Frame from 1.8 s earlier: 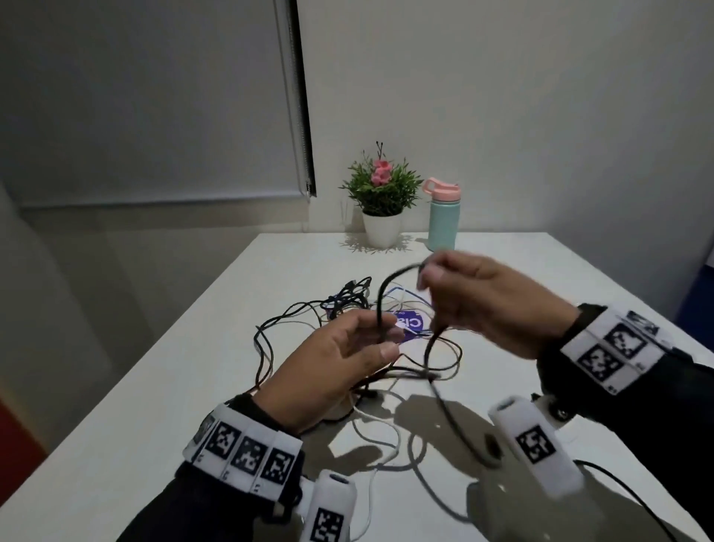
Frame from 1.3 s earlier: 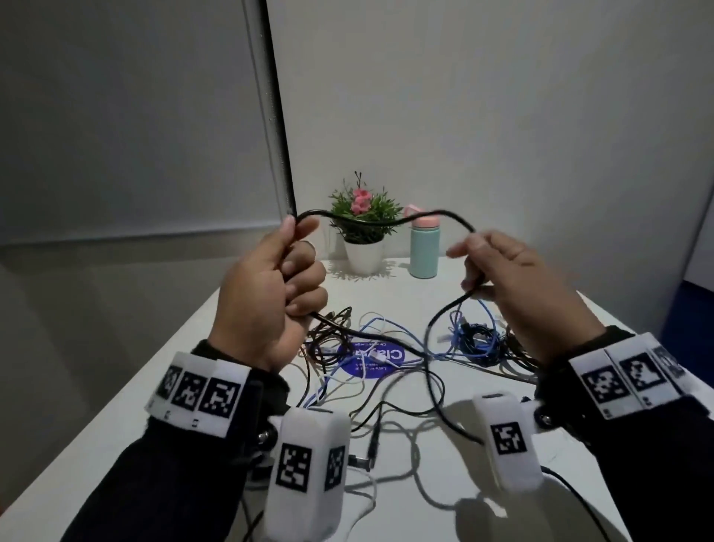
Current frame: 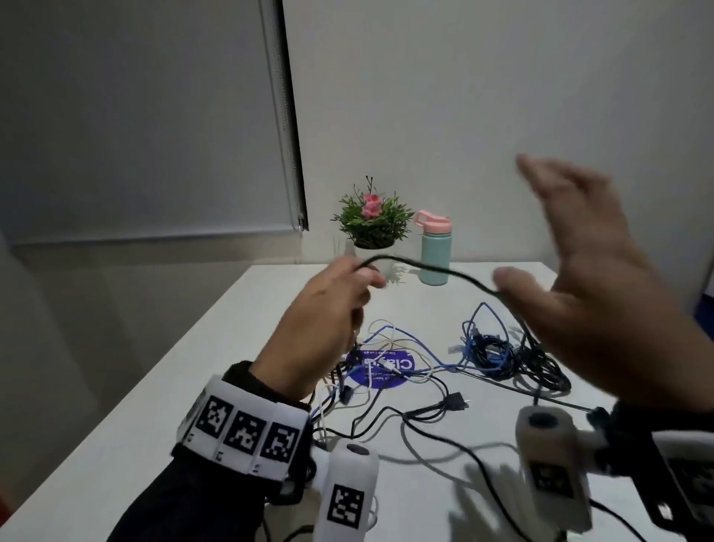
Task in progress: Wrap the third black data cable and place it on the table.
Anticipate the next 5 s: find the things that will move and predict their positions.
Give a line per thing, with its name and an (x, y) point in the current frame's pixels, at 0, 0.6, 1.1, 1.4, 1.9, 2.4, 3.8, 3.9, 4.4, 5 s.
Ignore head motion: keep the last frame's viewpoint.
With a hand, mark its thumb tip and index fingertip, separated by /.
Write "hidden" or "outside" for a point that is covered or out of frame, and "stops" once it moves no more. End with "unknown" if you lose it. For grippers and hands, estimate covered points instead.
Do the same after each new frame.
thick black data cable: (446, 274) (441, 254) (394, 311) (424, 315) (339, 298) (424, 307) (391, 369) (395, 373) (430, 339) (380, 307)
left hand: (366, 272)/(386, 290) (408, 269)/(389, 326) (375, 266)/(391, 237) (404, 269)/(421, 326) (306, 219)/(330, 195) (398, 264)/(391, 304) (387, 271)/(381, 356) (393, 273)/(392, 358) (410, 283)/(437, 314) (349, 268)/(365, 291)
right hand: (499, 272)/(516, 168) (481, 261)/(470, 266) (416, 330)/(442, 347) (436, 282)/(450, 297) (366, 390)/(397, 397) (454, 275)/(450, 271) (398, 339)/(378, 314) (388, 347)/(371, 324) (440, 295)/(435, 315) (460, 296)/(469, 318)

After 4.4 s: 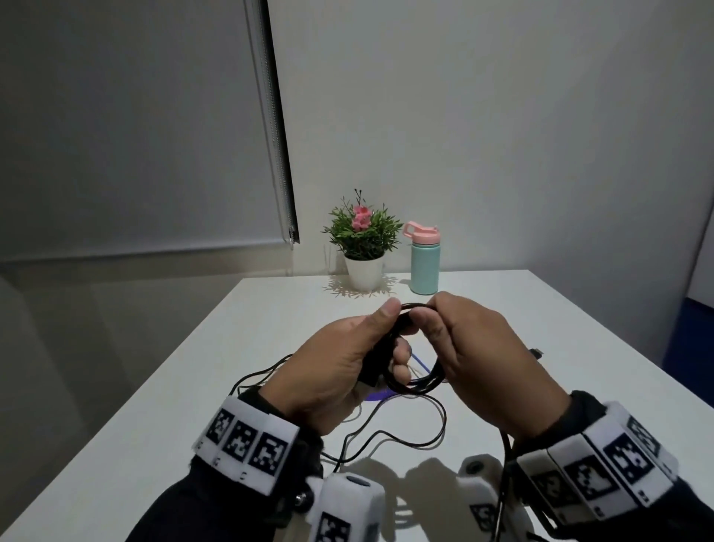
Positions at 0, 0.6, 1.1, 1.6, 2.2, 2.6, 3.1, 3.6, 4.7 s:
thick black data cable: (413, 352) (365, 321) (404, 363) (415, 345) (378, 327) (343, 296) (393, 310) (401, 316) (402, 338)
left hand: (393, 298)/(421, 327) (335, 283)/(351, 305) (384, 311)/(396, 342) (399, 311)/(422, 321) (348, 276)/(372, 304) (300, 258)/(310, 278) (352, 263)/(386, 283) (389, 291)/(382, 290) (379, 301)/(387, 315)
right hand: (422, 309)/(419, 328) (443, 309)/(451, 330) (498, 248)/(482, 268) (390, 337)/(399, 307) (402, 346)/(387, 337) (434, 319)/(432, 330) (407, 354)/(376, 322) (396, 338)/(377, 323) (416, 359)/(400, 347)

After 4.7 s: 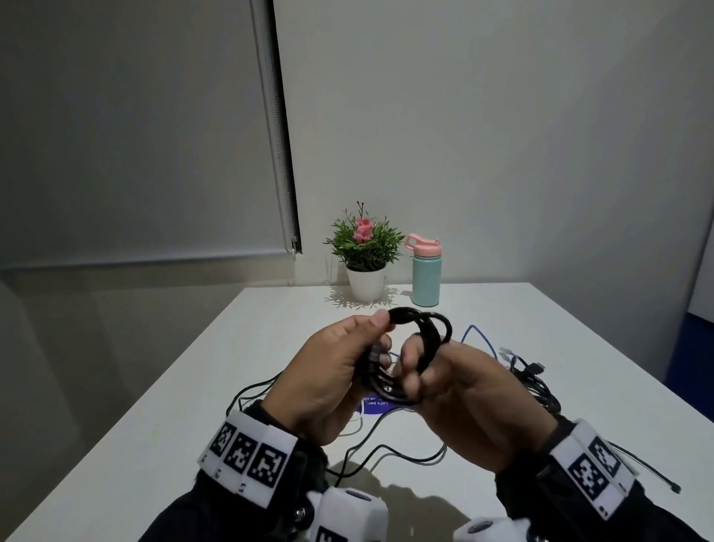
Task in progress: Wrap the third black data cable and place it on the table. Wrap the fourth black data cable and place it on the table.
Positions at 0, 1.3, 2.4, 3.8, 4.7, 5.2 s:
thick black data cable: (406, 352) (403, 417) (394, 357) (500, 343) (494, 356) (505, 362)
thin black USB cable: (396, 445) (396, 445) (396, 445) (396, 445) (396, 445) (351, 418)
left hand: (383, 315)/(391, 329) (412, 379)/(419, 384) (391, 313)/(388, 338) (364, 432)/(361, 434) (340, 417)/(341, 428) (347, 429)/(349, 404)
right hand: (420, 374)/(404, 361) (412, 369)/(372, 351) (401, 358)/(382, 332) (507, 322)/(499, 314) (489, 368)/(501, 340) (368, 392)/(371, 411)

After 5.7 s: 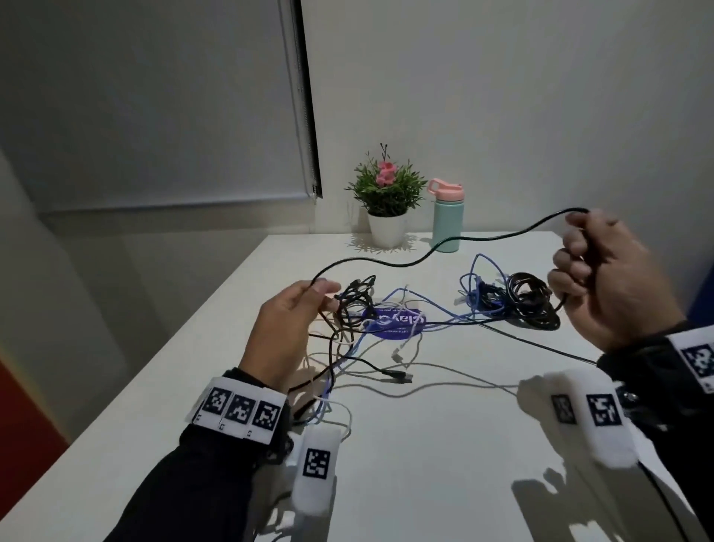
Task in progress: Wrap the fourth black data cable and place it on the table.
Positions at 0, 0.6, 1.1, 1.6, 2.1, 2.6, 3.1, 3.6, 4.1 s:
thin black USB cable: (435, 249) (428, 198) (433, 224) (457, 204) (423, 261) (403, 262) (433, 246) (426, 244) (411, 257)
left hand: (322, 280)/(337, 292) (410, 201)/(421, 211) (338, 207)/(352, 227) (392, 246)/(389, 274) (417, 255)/(423, 283) (382, 195)/(418, 205) (425, 235)/(436, 286) (414, 240)/(436, 283) (399, 243)/(422, 258)
right hand: (589, 211)/(575, 217) (419, 209)/(416, 217) (541, 218)/(537, 213) (545, 149)/(523, 178) (405, 271)/(394, 259) (416, 264)/(425, 281) (448, 228)/(449, 250) (477, 200)/(479, 232) (464, 223)/(463, 242)

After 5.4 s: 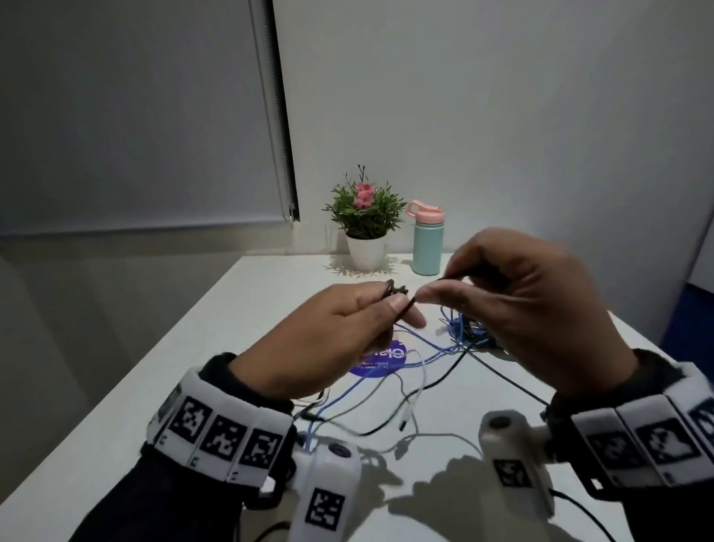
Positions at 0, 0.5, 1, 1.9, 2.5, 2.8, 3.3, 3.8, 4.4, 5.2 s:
thin black USB cable: (402, 302) (363, 287) (404, 336) (410, 327) (385, 306) (389, 313) (415, 322) (396, 327) (378, 314) (404, 337)
left hand: (400, 288)/(417, 330) (341, 237)/(338, 270) (397, 273)/(414, 314) (406, 309)/(411, 318) (381, 277)/(393, 290) (390, 264)/(404, 296) (389, 290)/(400, 302) (405, 301)/(384, 318) (376, 294)/(363, 317) (400, 308)/(396, 315)
right hand: (422, 291)/(449, 288) (426, 281)/(412, 281) (403, 292)/(388, 288) (422, 289)/(419, 307) (392, 311)/(386, 307) (390, 322)/(398, 336) (447, 261)/(461, 290) (451, 296)/(461, 312) (489, 258)/(466, 269) (423, 295)/(421, 312)

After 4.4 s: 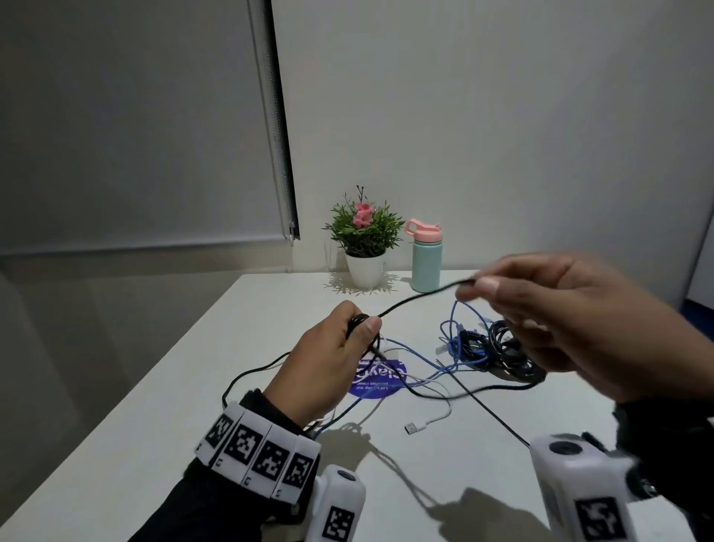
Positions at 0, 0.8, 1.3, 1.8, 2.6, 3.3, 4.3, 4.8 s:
thin black USB cable: (377, 338) (403, 361) (393, 347) (376, 330) (412, 374) (391, 353) (394, 353) (392, 347)
left hand: (375, 317)/(363, 339) (399, 332)/(395, 340) (381, 324)/(411, 318) (368, 314)/(382, 330) (410, 346)/(428, 349) (397, 330)/(387, 330) (386, 311)/(390, 331) (384, 306)/(390, 321)
right hand: (484, 284)/(463, 294) (421, 318)/(419, 335) (412, 317)/(411, 329) (392, 338)/(377, 331) (441, 286)/(429, 331) (507, 302)/(466, 292) (415, 370)/(418, 377) (392, 348)/(386, 343)

